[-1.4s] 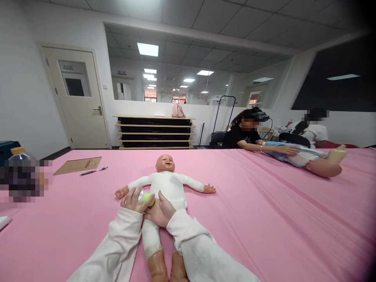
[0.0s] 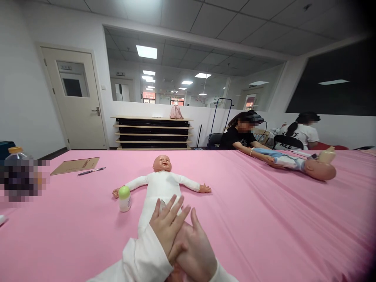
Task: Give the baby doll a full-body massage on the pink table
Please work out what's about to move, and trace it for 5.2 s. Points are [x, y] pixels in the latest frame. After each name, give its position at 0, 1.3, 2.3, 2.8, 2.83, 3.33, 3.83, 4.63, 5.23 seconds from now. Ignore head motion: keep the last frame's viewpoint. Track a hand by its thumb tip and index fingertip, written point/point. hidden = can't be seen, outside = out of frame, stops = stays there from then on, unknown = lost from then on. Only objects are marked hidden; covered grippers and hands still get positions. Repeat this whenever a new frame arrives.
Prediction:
left hand: [189, 248]/[191, 210] [162, 179]/[161, 173] [150, 173]/[147, 165] [151, 176]/[150, 174] [150, 176]/[149, 174] [140, 181]/[135, 176] [166, 174]/[167, 165] [162, 183]/[160, 176] [168, 181]/[166, 176]
right hand: [193, 205]/[162, 207] [166, 183]/[165, 175] [175, 174]/[178, 168] [176, 175]/[178, 175] [176, 176]/[179, 175] [189, 182]/[193, 178] [165, 180]/[164, 167] [168, 188]/[172, 178] [170, 178]/[168, 179]

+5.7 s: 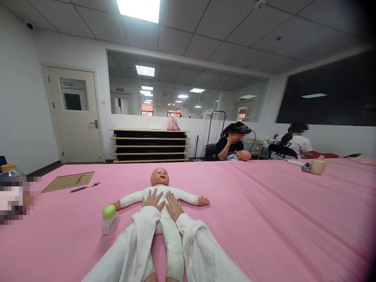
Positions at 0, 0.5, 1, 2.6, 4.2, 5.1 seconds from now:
left hand: [163, 201]/[162, 191] [147, 204]/[146, 196] [164, 196]/[164, 186] [159, 195]/[159, 184] [154, 199]/[156, 190] [156, 188]/[152, 178]
right hand: [166, 203]/[167, 193] [178, 210]/[176, 202] unknown

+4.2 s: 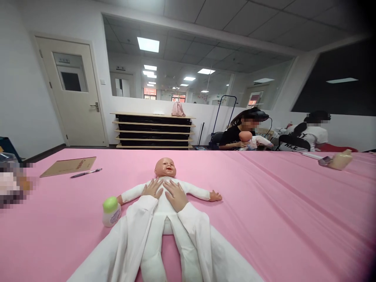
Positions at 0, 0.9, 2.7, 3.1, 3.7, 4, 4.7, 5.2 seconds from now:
left hand: [160, 190]/[162, 181] [163, 180]/[158, 168] unknown
right hand: [166, 192]/[164, 183] [189, 188]/[193, 178] [176, 203]/[178, 187] [176, 184]/[177, 178] [183, 186]/[184, 180] [192, 189]/[196, 182] [173, 192]/[170, 182] [187, 189]/[195, 182]

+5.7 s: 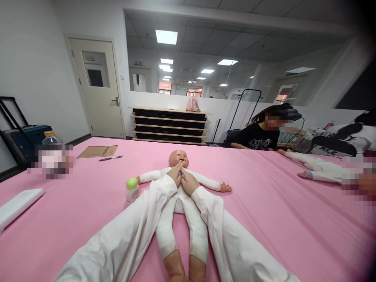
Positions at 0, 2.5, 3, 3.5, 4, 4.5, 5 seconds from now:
right hand: [181, 177]/[177, 168] [182, 178]/[179, 174] [179, 194]/[179, 180] [198, 175]/[195, 175] [183, 184]/[183, 172] [194, 186]/[201, 178] [183, 176]/[180, 169]

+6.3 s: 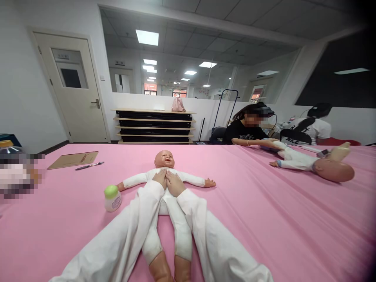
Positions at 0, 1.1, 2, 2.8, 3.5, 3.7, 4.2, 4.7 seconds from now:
left hand: [168, 174]/[164, 168] [163, 202]/[166, 187] [158, 246]/[166, 237] [149, 242]/[156, 246] [168, 201]/[177, 197] [161, 194]/[163, 185] [171, 182]/[175, 178] [154, 196]/[152, 187]
right hand: [167, 177]/[164, 170] [164, 204]/[159, 191] [176, 256]/[165, 237] [186, 255]/[175, 248] [157, 182]/[152, 179] [169, 180]/[167, 173] [163, 219]/[154, 218] [174, 189]/[176, 181]

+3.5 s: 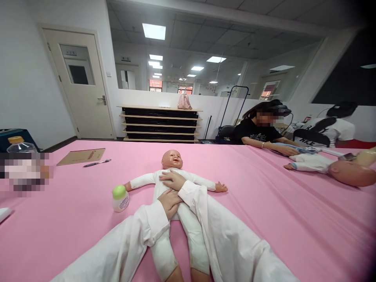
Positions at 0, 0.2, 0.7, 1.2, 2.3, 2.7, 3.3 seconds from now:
left hand: [177, 204]/[186, 200] [169, 196]/[171, 186] [180, 185]/[184, 180] [161, 198]/[159, 187] [172, 189]/[168, 179] [175, 206]/[179, 206] [165, 180]/[165, 171]
right hand: [164, 183]/[159, 180] [177, 182]/[175, 174] [172, 225]/[163, 223] [184, 192]/[185, 183] [172, 229]/[166, 206] [183, 227]/[174, 219] [178, 184]/[183, 173]

